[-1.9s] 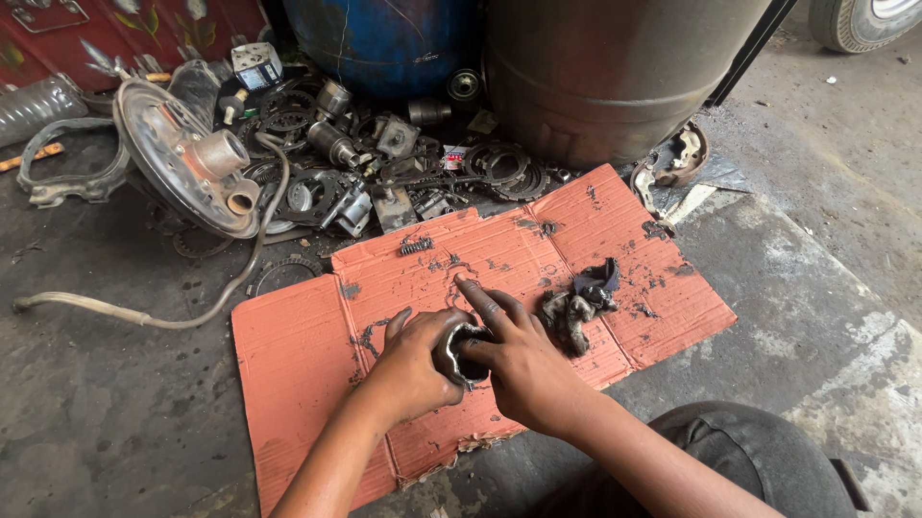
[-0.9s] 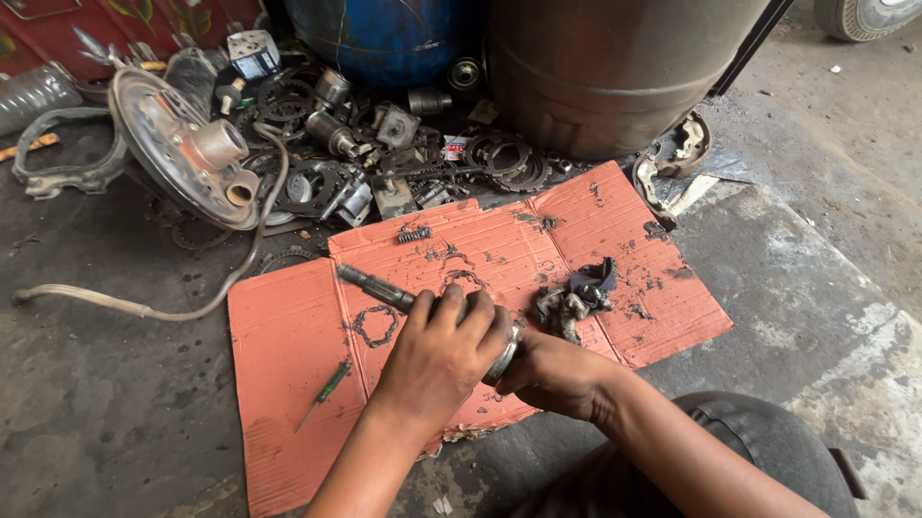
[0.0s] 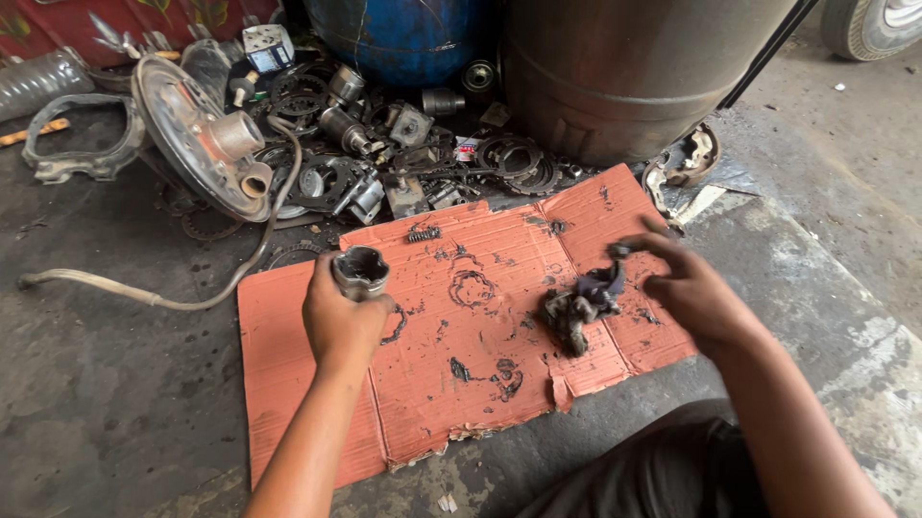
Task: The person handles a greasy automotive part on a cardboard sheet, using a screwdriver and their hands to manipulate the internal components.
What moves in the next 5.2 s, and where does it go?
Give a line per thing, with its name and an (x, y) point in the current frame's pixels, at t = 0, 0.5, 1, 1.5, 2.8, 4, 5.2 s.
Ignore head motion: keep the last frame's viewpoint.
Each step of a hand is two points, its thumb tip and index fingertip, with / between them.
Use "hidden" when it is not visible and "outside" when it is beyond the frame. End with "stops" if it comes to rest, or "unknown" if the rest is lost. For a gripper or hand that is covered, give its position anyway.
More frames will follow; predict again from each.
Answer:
greasy metal CV joint housing with shaft: (360, 273) (370, 277) (375, 275) (379, 278) (451, 339) (478, 333) (414, 296)
dark greasy rag: (581, 305) (569, 314) (555, 318) (554, 321) (615, 295) stops
left hand: (384, 297)/(354, 260) (390, 300)/(364, 262) (393, 302)/(366, 262) (394, 302)/(367, 260) (462, 362)/(463, 316) (455, 333)/(480, 301) (415, 315)/(400, 266)
right hand: (642, 286)/(610, 247) (590, 345)/(561, 299) (574, 314)/(567, 314) (587, 310)/(573, 295) (520, 357)/(460, 336) (518, 374)/(467, 334) (562, 340)/(530, 301)

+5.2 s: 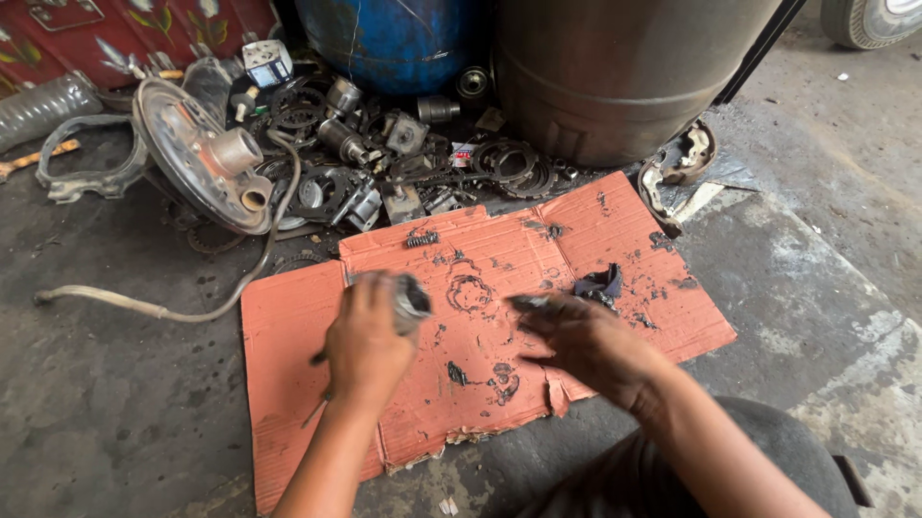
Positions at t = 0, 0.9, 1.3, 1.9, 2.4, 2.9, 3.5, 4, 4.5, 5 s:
greasy metal CV joint housing with shaft: (405, 302) (328, 278) (333, 278) (336, 281) (340, 281) (372, 294) (397, 370) (423, 356) (459, 343) (461, 322)
dark greasy rag: (595, 288) (551, 325) (535, 308) (541, 306) (548, 295) (548, 307) (561, 301) stops
left hand: (407, 321)/(389, 273) (365, 296)/(315, 265) (365, 298)/(317, 266) (367, 301)/(321, 269) (368, 302)/(324, 267) (406, 319)/(369, 272) (399, 391)/(399, 345) (426, 380)/(432, 322) (434, 364)/(466, 313) (446, 344)/(476, 314)
right hand: (551, 343)/(520, 305) (586, 342)/(557, 286) (578, 315)/(536, 280) (575, 299)/(557, 300) (577, 289)/(571, 279) (555, 337)/(565, 256) (482, 377)/(435, 349) (475, 362)/(420, 350) (494, 361)/(478, 358) (483, 386)/(481, 391)

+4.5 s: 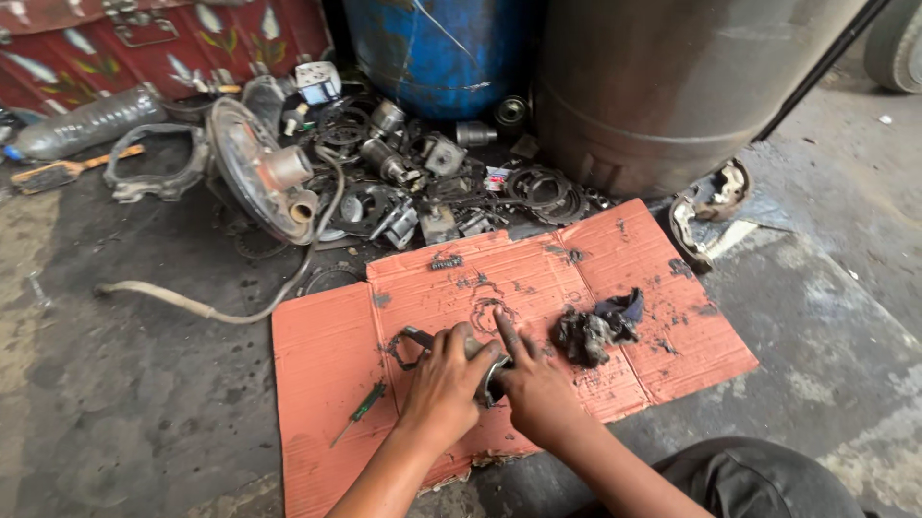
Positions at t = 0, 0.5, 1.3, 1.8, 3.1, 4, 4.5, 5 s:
greasy metal CV joint housing with shaft: (490, 374) (493, 354) (490, 384) (488, 400) (497, 382) (495, 396) stops
left hand: (464, 393)/(498, 345) (477, 374)/(508, 347) (470, 411)/(491, 348) (463, 423)/(482, 363) (478, 413)/(487, 364) (465, 416)/(483, 381) (485, 430)/(483, 384) (476, 413)/(491, 378)
right hand: (522, 394)/(506, 390) (511, 419)/(508, 424) (505, 424)/(489, 422) (504, 448)/(508, 459) (510, 432)/(508, 432) (522, 438)/(520, 433) (525, 436)/(514, 436) (527, 441)/(528, 439)

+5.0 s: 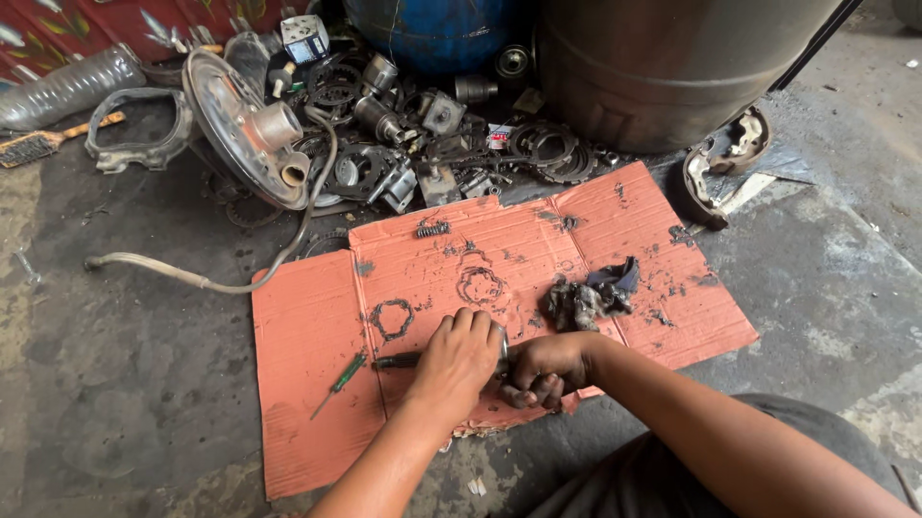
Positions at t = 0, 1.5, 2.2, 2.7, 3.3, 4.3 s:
greasy metal CV joint housing with shaft: (496, 354) (473, 298) (418, 278) (388, 256) (379, 253) (407, 282)
left hand: (471, 371)/(486, 335) (470, 325)/(455, 263) (444, 303)/(407, 252) (421, 282)/(381, 240) (409, 273)/(368, 240) (441, 300)/(398, 262)
right hand: (524, 397)/(525, 395) (555, 307)/(517, 281) (701, 269)/(656, 225) (666, 303)/(639, 286) (599, 326)/(587, 288) (655, 315)/(638, 256)

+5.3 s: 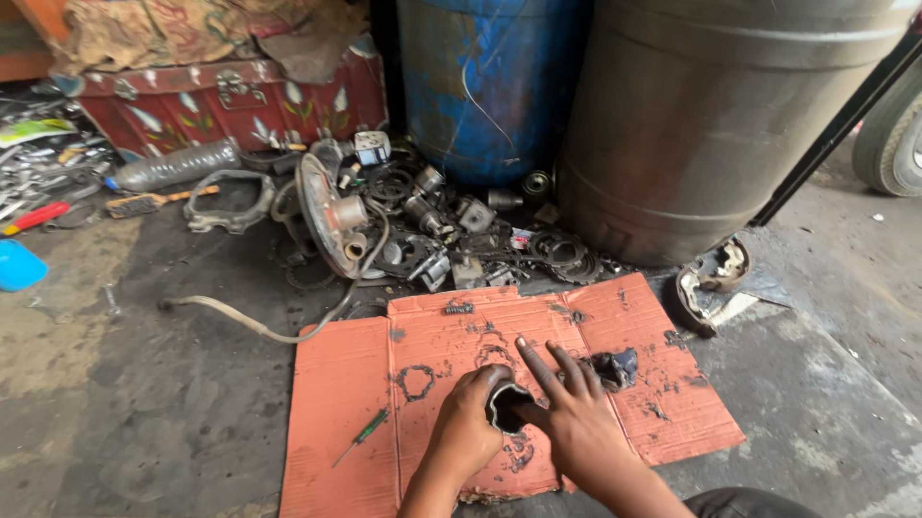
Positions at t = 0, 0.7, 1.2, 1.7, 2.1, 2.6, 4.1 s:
greasy metal CV joint housing with shaft: (507, 407) (516, 412) (517, 409) (521, 402) (483, 382) (511, 393) (470, 357)
left hand: (510, 417)/(508, 375) (506, 420)/(514, 379) (506, 418)/(515, 380) (516, 409)/(517, 373) (507, 401)/(481, 357) (516, 402)/(506, 364) (499, 380)/(465, 337)
right hand: (552, 430)/(513, 408) (555, 442)/(503, 414) (549, 442)/(500, 402) (538, 459)/(505, 391) (580, 443)/(522, 373) (540, 424)/(494, 387) (608, 423)/(603, 371)

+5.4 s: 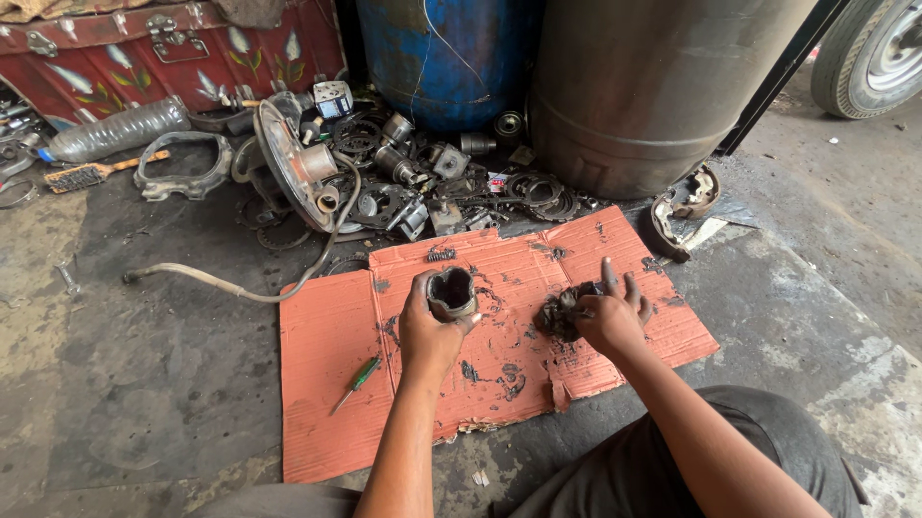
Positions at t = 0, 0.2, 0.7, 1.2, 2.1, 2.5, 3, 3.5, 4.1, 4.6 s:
greasy metal CV joint housing with shaft: (451, 294) (451, 292) (456, 294) (454, 294) (517, 318) (470, 309) (475, 307) (485, 312) (503, 307) (504, 299)
dark greasy rag: (568, 312) (560, 311) (563, 313) (567, 313) (595, 298) (577, 310) (605, 299) stops
left hand: (481, 316)/(446, 276) (480, 316)/(446, 276) (486, 316)/(451, 276) (484, 317)/(449, 276) (535, 354)/(516, 293) (490, 339)/(459, 287) (496, 345)/(460, 288) (501, 346)/(473, 282) (427, 358)/(467, 314) (492, 387)/(482, 326)
right hand: (579, 324)/(575, 311) (569, 320)/(574, 306) (576, 319)/(582, 321) (580, 308)/(577, 281) (508, 347)/(512, 273) (556, 329)/(553, 285) (533, 336)/(536, 268) (472, 349)/(475, 303) (518, 310)/(512, 262) (518, 304)/(514, 267)

